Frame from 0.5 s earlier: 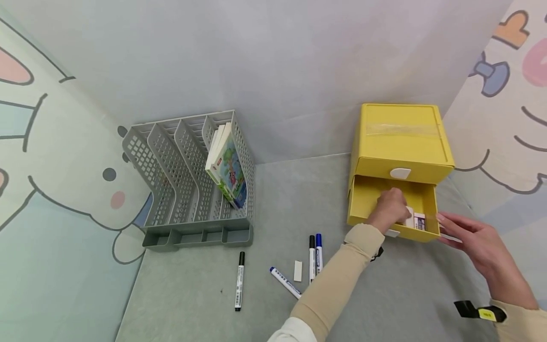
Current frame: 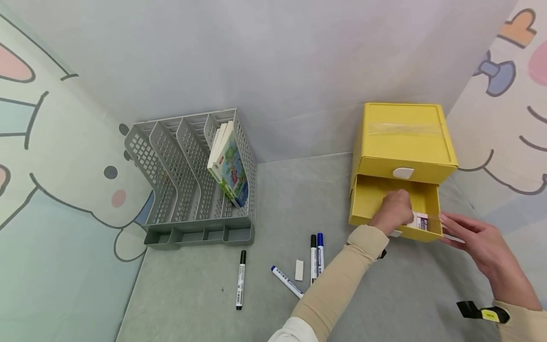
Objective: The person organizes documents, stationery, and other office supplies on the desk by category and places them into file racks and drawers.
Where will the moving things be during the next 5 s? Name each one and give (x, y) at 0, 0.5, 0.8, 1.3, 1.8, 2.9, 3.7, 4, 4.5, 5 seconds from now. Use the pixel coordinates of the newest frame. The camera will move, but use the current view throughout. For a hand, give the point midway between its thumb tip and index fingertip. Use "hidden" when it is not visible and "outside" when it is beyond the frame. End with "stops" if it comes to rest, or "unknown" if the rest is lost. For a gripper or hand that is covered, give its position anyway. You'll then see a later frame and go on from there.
small white eraser: (299, 270) (299, 270) (299, 270) (299, 270) (299, 270) (299, 270) (301, 270) (302, 271) (301, 263) (307, 243)

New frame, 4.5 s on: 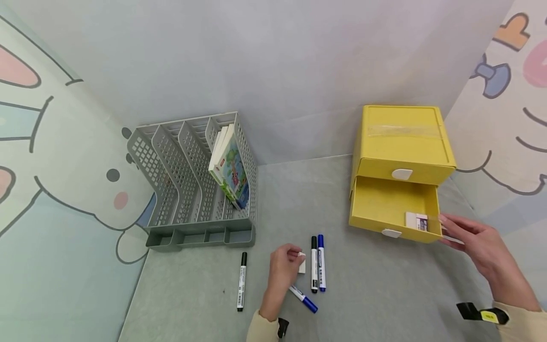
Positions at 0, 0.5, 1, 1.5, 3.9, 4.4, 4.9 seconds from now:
small white eraser: (302, 263) (307, 243) (321, 223) (345, 205) hidden hidden (402, 221)
left hand: (304, 258) (309, 238) (324, 216) (349, 199) unknown

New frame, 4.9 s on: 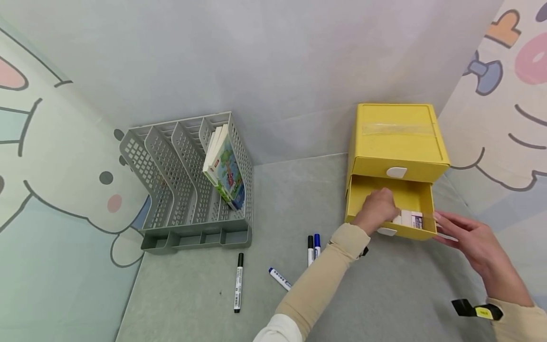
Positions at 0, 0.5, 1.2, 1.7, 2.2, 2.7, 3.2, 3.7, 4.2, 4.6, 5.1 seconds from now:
yellow drawer with white handle: (391, 209) (391, 209) (391, 209) (391, 209) (391, 209) (391, 209) (390, 209) (391, 204) (390, 195) (390, 190) (390, 188)
left hand: (400, 214) (403, 199) (394, 160) (391, 157) (387, 156) stops
right hand: (438, 217) (438, 217) (438, 217) (437, 217) (449, 223) (424, 240) (394, 240) (393, 231) (392, 212) (392, 197) (392, 198)

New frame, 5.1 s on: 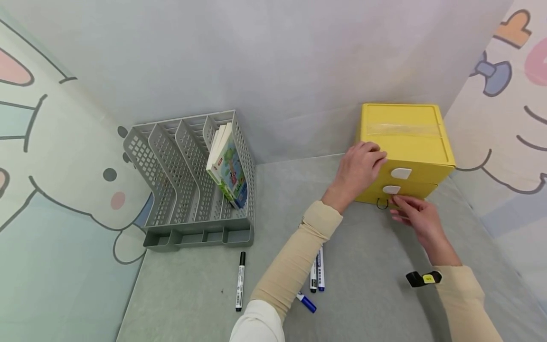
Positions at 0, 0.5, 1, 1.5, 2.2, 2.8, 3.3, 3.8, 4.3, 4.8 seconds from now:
yellow drawer with ring pull: (389, 200) (388, 200) (388, 202) (387, 208) (388, 219) (388, 224) stops
left hand: (392, 158) (392, 157) (391, 158) (392, 158) (391, 158) (391, 158) (391, 157) (382, 162) (343, 205) (320, 232)
right hand: (396, 199) (390, 205) (387, 208) (389, 223) (391, 248) (392, 259) (420, 241) (433, 233) stops

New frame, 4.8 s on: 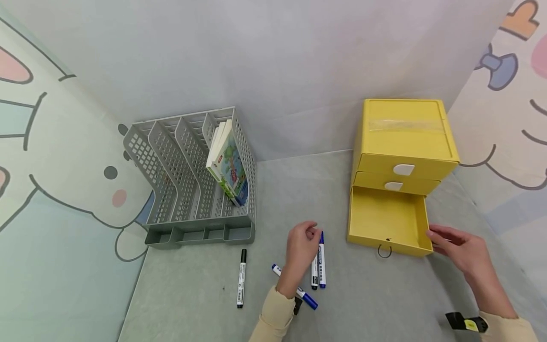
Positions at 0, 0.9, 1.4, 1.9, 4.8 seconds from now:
black-capped marker: (315, 266) (314, 260) (316, 251) (341, 234) hidden
left hand: (321, 230) (315, 253) (318, 244) (344, 226) unknown

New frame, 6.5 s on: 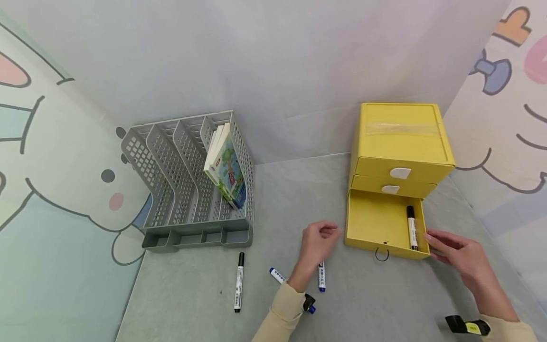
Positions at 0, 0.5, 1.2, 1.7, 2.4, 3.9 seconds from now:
blue-capped marker: (321, 273) (321, 261) (321, 261) (337, 247) (374, 236) hidden
left hand: (342, 233) (324, 252) (324, 254) (339, 239) (377, 230) unknown

